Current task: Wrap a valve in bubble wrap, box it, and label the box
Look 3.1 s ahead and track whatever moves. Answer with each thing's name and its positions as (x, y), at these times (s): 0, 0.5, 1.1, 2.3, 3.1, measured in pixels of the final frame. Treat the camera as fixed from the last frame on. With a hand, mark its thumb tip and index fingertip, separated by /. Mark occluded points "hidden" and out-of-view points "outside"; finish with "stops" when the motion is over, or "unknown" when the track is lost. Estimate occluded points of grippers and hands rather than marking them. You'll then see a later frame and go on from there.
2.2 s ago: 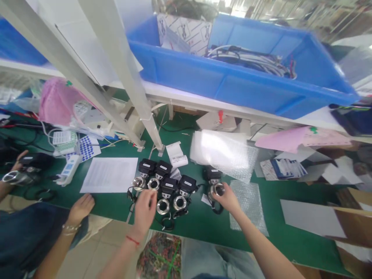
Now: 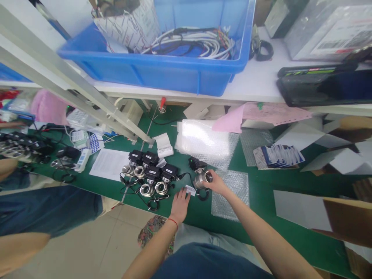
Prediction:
steel valve with black actuator and cable: (200, 173) (197, 177) (239, 235) (281, 252) (283, 229)
left hand: (184, 201)/(190, 193) (184, 201)/(182, 193) (217, 214)/(206, 181) (247, 258)/(232, 221) (300, 240)/(243, 174)
right hand: (203, 181)/(206, 174) (198, 182)/(203, 177) (264, 269)/(245, 238) outside/(288, 223) (295, 241)/(256, 240)

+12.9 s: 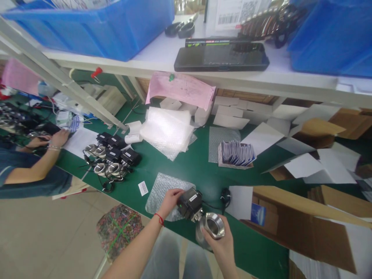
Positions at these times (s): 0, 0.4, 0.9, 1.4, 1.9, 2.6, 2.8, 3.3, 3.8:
steel valve with black actuator and cable: (201, 215) (200, 216) (194, 211) (191, 207) (191, 203) (192, 201) (192, 195) (187, 190) hidden
clear bubble wrap bag: (167, 196) (166, 185) (164, 184) (167, 178) (169, 173) (184, 172) (173, 178) (180, 173) (186, 176)
clear bubble wrap bag: hidden hidden hidden (159, 162) (157, 166) (147, 173) stops
left hand: (185, 193)/(188, 196) (190, 197)/(194, 196) (178, 182)/(179, 187) (179, 184)/(179, 190) (182, 191)/(183, 197) (178, 202)/(183, 204) (186, 196)/(190, 199) (172, 196)/(178, 195) (177, 199)/(176, 205)
right hand: (204, 227)/(212, 218) (200, 219)/(207, 215) (196, 221)/(203, 212) (195, 216)/(201, 208) (188, 211)/(195, 205) (203, 202)/(204, 201) (191, 202)/(200, 197) (196, 191)/(196, 189) unknown

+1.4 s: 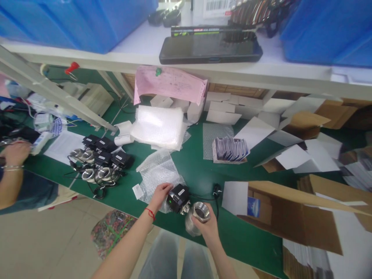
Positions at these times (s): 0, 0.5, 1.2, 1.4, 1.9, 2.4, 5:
steel valve with black actuator and cable: (188, 208) (187, 204) (189, 202) (188, 196) (183, 191) hidden hidden
clear bubble wrap bag: (161, 180) (163, 175) (178, 172) (167, 180) (174, 174) (181, 177) hidden
clear bubble wrap bag: (152, 164) (150, 168) (149, 175) stops
left hand: (175, 185)/(174, 191) (178, 193)/(179, 199) (174, 204)/(179, 205) (182, 198)/(186, 200) (167, 199)/(174, 197) (173, 201)/(172, 207) (157, 219)/(154, 224)
right hand: (192, 217)/(198, 208) (185, 212)/(192, 205) (199, 202)/(200, 201) (187, 203)/(196, 198) (192, 192)/(192, 189) unknown

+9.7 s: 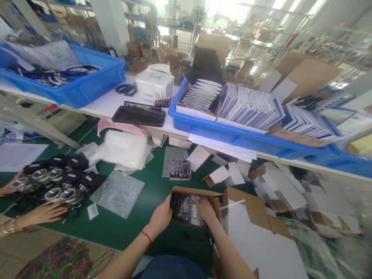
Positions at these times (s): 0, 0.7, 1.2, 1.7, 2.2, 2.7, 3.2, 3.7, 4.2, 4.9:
steel valve with black actuator and cable: (187, 210) (189, 208) (187, 208) (190, 208) (190, 212) (186, 214) (163, 226) hidden hidden hidden
clear bubble wrap bag: (187, 210) (189, 207) (187, 208) (189, 208) (190, 211) (186, 214) (163, 225) hidden hidden hidden
white cardboard box with brown interior: (195, 206) (195, 207) (193, 206) (193, 208) (197, 209) (190, 217) (166, 226) (161, 233) (161, 230) (164, 227)
right hand: (196, 199)/(196, 199) (214, 218)/(210, 218) (207, 212)/(201, 212) (199, 232)/(190, 223) (203, 211)/(199, 206) (209, 219)/(206, 209) (182, 217)/(186, 202) (183, 264)/(176, 233) (179, 254)/(170, 218) (175, 248)/(168, 220)

